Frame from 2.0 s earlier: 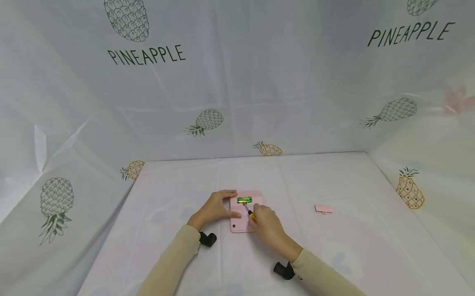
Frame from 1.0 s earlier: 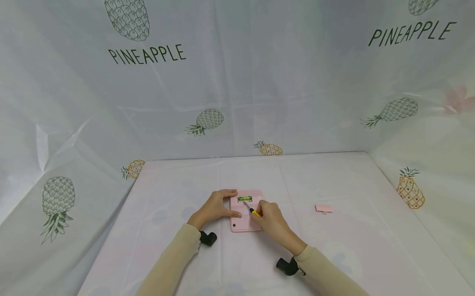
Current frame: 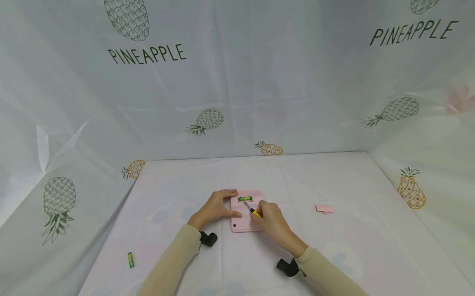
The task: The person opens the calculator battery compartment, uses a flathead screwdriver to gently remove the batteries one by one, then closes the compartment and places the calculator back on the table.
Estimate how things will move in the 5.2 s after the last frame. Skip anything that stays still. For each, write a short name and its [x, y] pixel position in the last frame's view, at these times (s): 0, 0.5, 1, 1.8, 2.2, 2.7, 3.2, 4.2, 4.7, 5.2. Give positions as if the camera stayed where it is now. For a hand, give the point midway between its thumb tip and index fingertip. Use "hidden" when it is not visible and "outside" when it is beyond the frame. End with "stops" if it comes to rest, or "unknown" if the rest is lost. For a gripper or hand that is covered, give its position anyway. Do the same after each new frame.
yellow-handled screwdriver: [254, 212] [254, 212] [254, 211] [254, 210] [253, 211] [249, 209] [248, 206] [248, 208] [248, 206] [247, 204]

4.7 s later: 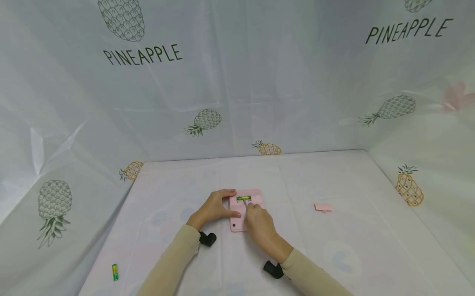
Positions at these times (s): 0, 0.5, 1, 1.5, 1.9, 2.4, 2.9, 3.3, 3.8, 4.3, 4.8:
yellow-handled screwdriver: [246, 206] [246, 204] [246, 202] [247, 204] [247, 205] [249, 208] [250, 209] [252, 206] [257, 201] [260, 197] [266, 191]
green and yellow battery: [244, 198] [244, 197] [271, 201] [408, 260] [442, 276] stops
right hand: [251, 218] [249, 217] [249, 216] [252, 216] [252, 218] [253, 218] [254, 217] [256, 213] [260, 208] [263, 204] [269, 198]

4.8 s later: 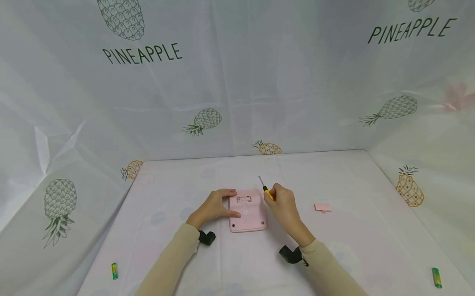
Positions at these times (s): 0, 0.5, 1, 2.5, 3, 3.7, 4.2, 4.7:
yellow-handled screwdriver: [266, 191] [273, 188] [278, 190] [291, 199] [292, 203] [293, 206] stops
right hand: [269, 198] [276, 194] [281, 193] [293, 199] [295, 203] [294, 207] stops

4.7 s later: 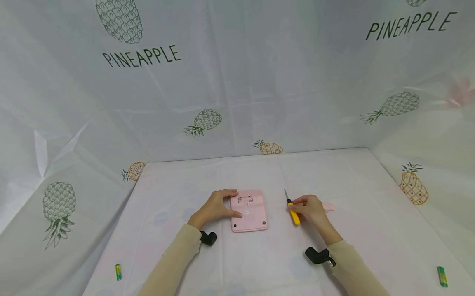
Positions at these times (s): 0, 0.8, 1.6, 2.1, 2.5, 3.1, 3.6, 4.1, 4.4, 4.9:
right hand: [294, 209] [294, 210] [296, 208] [305, 205] [311, 200] [325, 202] [333, 207] [331, 210] stops

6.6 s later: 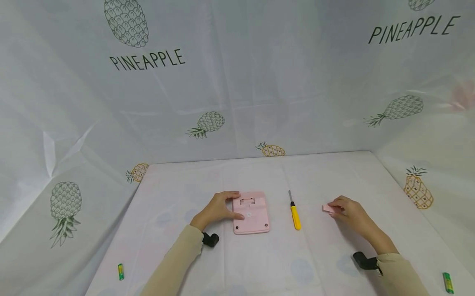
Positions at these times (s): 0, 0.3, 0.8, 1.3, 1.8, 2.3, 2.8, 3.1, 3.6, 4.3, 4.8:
pink battery cover: [330, 209] [330, 209] [332, 208] [334, 204] [332, 203] [329, 203] [323, 203] [320, 204] [316, 202] [311, 201] [307, 199]
right hand: [334, 214] [334, 213] [336, 212] [338, 210] [336, 209] [332, 209] [327, 209] [323, 209] [319, 209] [315, 207] [309, 206]

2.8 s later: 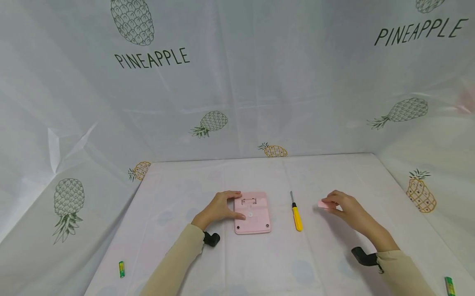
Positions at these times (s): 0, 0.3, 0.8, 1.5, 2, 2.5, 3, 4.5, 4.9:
pink battery cover: [326, 205] [322, 205] [318, 204] [314, 202] [309, 201] [303, 199] [296, 197] [279, 195] [274, 196]
right hand: [329, 211] [325, 210] [321, 210] [317, 208] [312, 207] [305, 205] [297, 202] [279, 201] [275, 202]

